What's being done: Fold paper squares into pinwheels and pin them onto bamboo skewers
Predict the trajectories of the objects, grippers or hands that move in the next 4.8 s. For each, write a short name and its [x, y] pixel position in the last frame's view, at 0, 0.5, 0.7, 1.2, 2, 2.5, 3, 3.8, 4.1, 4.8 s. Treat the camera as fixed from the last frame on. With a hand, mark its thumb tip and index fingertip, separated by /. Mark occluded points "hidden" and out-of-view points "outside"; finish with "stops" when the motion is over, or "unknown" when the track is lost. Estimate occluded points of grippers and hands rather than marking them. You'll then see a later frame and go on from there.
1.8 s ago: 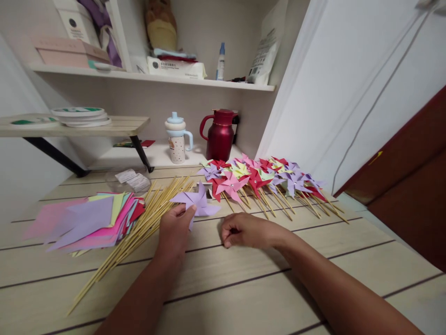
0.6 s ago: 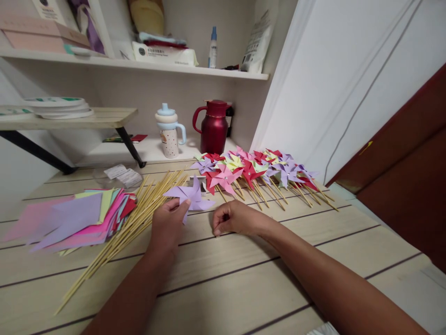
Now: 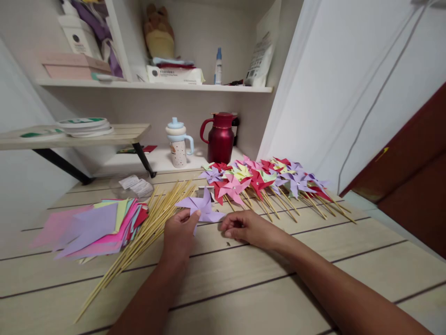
purple paper pinwheel: [201, 207] [202, 208] [206, 208] [221, 213] [224, 214] [225, 215] [225, 213] [215, 209] [205, 205] [218, 208]
left hand: [201, 212]/[199, 219] [202, 212]/[199, 221] [206, 213]/[202, 223] [221, 219]/[223, 224] [221, 220]/[220, 223] [222, 219]/[221, 221] [224, 221]/[221, 216] [215, 215]/[217, 221] [204, 211]/[206, 211] [216, 215]/[218, 216]
right hand: [225, 236]/[223, 235] [226, 224]/[225, 224] [227, 211]/[225, 200] [226, 221]/[222, 214] [226, 220]/[226, 217] [227, 220]/[225, 216] [227, 219]/[225, 214] [225, 217]/[225, 215] [227, 212]/[227, 207] [225, 217]/[222, 207]

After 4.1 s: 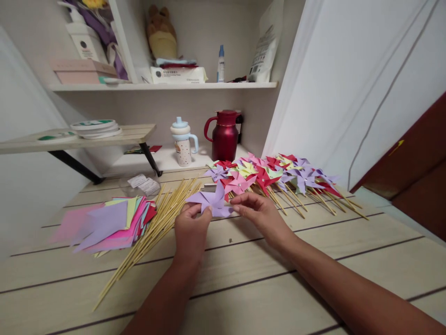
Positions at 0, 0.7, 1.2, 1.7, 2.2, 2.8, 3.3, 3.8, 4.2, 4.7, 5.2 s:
purple paper pinwheel: [211, 202] [224, 204] [228, 206] [230, 206] [230, 205] [227, 204] [211, 199] [206, 199] stops
left hand: [210, 207]/[212, 207] [223, 211]/[225, 212] [226, 213]/[227, 215] [228, 213]/[227, 216] [231, 212]/[226, 214] [225, 210]/[226, 210] [208, 204]/[207, 205] [206, 203]/[204, 206] [203, 202]/[204, 204] [204, 202]/[204, 205] [204, 203]/[205, 207]
right hand: [233, 208]/[233, 204] [231, 212]/[228, 203] [234, 211]/[231, 211] [237, 210]/[233, 209] [237, 210]/[233, 208] [234, 209]/[231, 206] [243, 199]/[242, 190] [230, 239]/[238, 241] [235, 240]/[230, 241] [233, 236]/[236, 240] [235, 245]/[231, 246]

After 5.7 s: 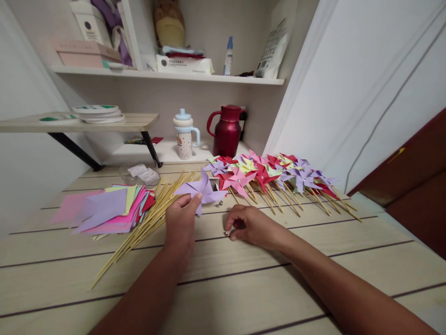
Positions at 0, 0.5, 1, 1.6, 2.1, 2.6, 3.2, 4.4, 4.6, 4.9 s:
purple paper pinwheel: [202, 191] [203, 193] [204, 193] [206, 192] [222, 194] [222, 196] [225, 195] [225, 196] [226, 195] [229, 198]
small metal pin: [227, 234] [223, 238] [224, 235] [228, 213] [230, 209] hidden hidden hidden hidden hidden
left hand: [203, 195]/[202, 199] [204, 195]/[204, 199] [205, 195]/[204, 201] [208, 195]/[208, 200] [222, 202]/[221, 203] [224, 203]/[224, 202] [226, 204]/[226, 203] [226, 205]/[223, 207] [226, 204]/[225, 204] [227, 204]/[226, 203]
right hand: [233, 237]/[228, 234] [223, 239]/[224, 233] [225, 232]/[223, 235] [227, 210]/[228, 212] [230, 208]/[231, 209] [232, 204]/[234, 208] [233, 204]/[235, 210] [233, 204]/[236, 207] [235, 203]/[239, 206] [236, 203]/[240, 207]

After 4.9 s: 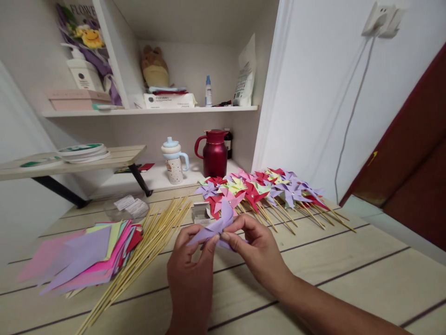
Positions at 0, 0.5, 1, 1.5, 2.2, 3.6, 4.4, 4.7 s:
right hand: [223, 234]/[229, 237] [224, 233]/[237, 195] [222, 235]/[224, 234] [223, 234]/[225, 236] [223, 233]/[222, 231] stops

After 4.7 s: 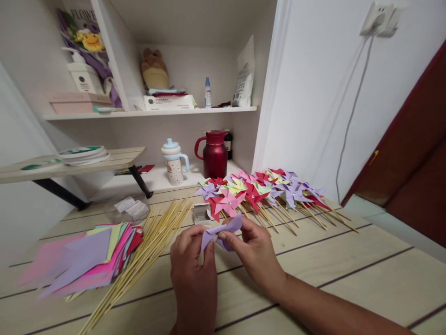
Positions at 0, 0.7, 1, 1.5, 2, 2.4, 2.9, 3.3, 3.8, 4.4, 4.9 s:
purple paper pinwheel: [220, 232] [215, 228] [224, 234] [228, 245] [227, 249] [219, 250] [221, 224] [230, 254] [230, 261] [232, 230] [232, 230]
left hand: [209, 238]/[212, 233] [209, 232]/[210, 235] [211, 243]/[218, 237] [210, 249]/[220, 241] [213, 255]/[224, 247] [199, 250]/[211, 242] [209, 236]/[210, 236] [210, 253]/[223, 248] [211, 263]/[223, 251] [211, 238]/[215, 237] [214, 235]/[216, 230]
right hand: [222, 232]/[223, 234] [218, 231]/[219, 229] [225, 234]/[222, 228] [231, 238]/[229, 238] [235, 239]/[234, 233] [230, 251]/[232, 232] [226, 248]/[233, 207] [229, 248]/[231, 240] [231, 247]/[227, 251] [227, 234]/[228, 236] [227, 234]/[230, 232]

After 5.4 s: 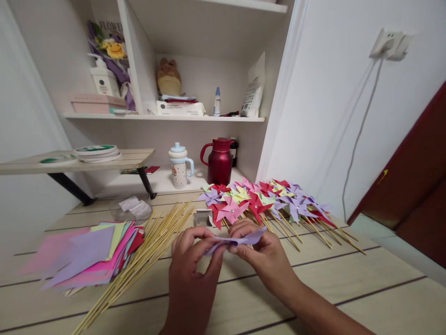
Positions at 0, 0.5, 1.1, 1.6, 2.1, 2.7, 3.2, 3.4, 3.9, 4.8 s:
purple paper pinwheel: [234, 242] [238, 269] [237, 248] [235, 247] [235, 249] [232, 252] [232, 252] [231, 253] [232, 250] [255, 215]
bamboo skewer: hidden hidden hidden hidden hidden hidden hidden [148, 261] [152, 255] [219, 258]
left hand: [221, 246]/[223, 244] [214, 256]/[225, 251] [159, 224]/[165, 219] [168, 233]/[171, 228] [174, 236]/[174, 233] [176, 243]/[172, 241] [167, 241]/[171, 244] [167, 240]/[172, 240] [172, 233]/[175, 236] [210, 263]/[216, 269]
right hand: [229, 246]/[233, 243] [242, 254]/[234, 258] [234, 245]/[234, 249] [231, 244]/[231, 248] [231, 247]/[231, 250] [229, 249]/[229, 252] [229, 250]/[229, 253] [229, 249]/[228, 252] [227, 250]/[227, 251] [252, 220]/[249, 210]

